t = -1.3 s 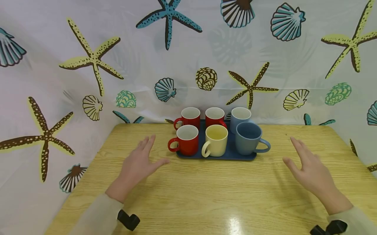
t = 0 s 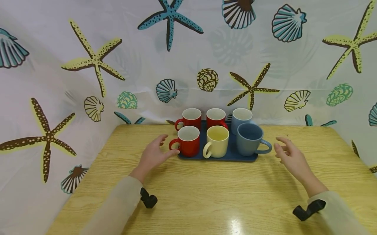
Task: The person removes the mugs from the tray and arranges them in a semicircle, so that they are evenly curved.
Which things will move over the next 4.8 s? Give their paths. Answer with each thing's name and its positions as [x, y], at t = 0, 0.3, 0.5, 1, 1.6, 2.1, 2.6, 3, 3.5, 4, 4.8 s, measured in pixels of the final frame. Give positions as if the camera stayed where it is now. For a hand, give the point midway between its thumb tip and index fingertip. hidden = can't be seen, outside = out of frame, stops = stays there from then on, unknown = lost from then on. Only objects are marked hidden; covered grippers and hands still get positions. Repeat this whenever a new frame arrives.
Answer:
large grey-blue mug: [250, 140] [250, 140] [250, 140] [250, 140] [250, 140] [250, 140] [250, 141] [252, 142] [256, 149] [257, 160] [257, 179]
left hand: [166, 140] [167, 140] [169, 140] [173, 143] stops
right hand: [256, 138] [254, 139] [253, 140] [250, 141] [247, 142] [248, 142] [248, 143] [252, 145] [256, 152] [258, 162] [260, 180]

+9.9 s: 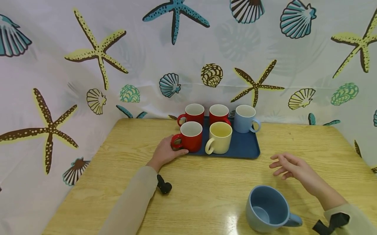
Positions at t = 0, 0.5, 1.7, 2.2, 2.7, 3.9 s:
right hand: [256, 153] [250, 142] [247, 126] [244, 122] [242, 121] [238, 125]

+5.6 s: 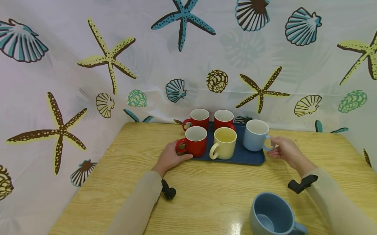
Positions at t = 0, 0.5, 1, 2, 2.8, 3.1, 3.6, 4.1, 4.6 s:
light blue mug with white inside: [256, 135] [257, 139] [258, 146] [257, 158] [255, 169] [254, 172] [252, 179] [252, 184] [252, 186]
right hand: [252, 139] [254, 142] [257, 149] [257, 160] [257, 169] [256, 172] [255, 179] [256, 183] [255, 186]

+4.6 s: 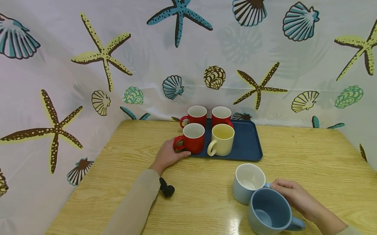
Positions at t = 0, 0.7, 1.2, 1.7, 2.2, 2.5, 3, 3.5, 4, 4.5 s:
right hand: [252, 182] [253, 182] [253, 178] [253, 174] [249, 164] [246, 161] [248, 155] [248, 147] [242, 139] [238, 134]

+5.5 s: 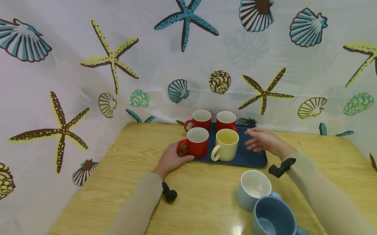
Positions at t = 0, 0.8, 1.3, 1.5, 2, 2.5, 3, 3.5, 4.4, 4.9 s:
red mug with white inside: [226, 121] [226, 121] [226, 122] [226, 122] [228, 124] [233, 126] [238, 129] [244, 133] [251, 137] [255, 140]
right hand: [232, 130] [222, 129] [220, 129] [219, 130] [222, 130] [228, 132] [233, 134] [238, 137] [247, 140] [252, 144]

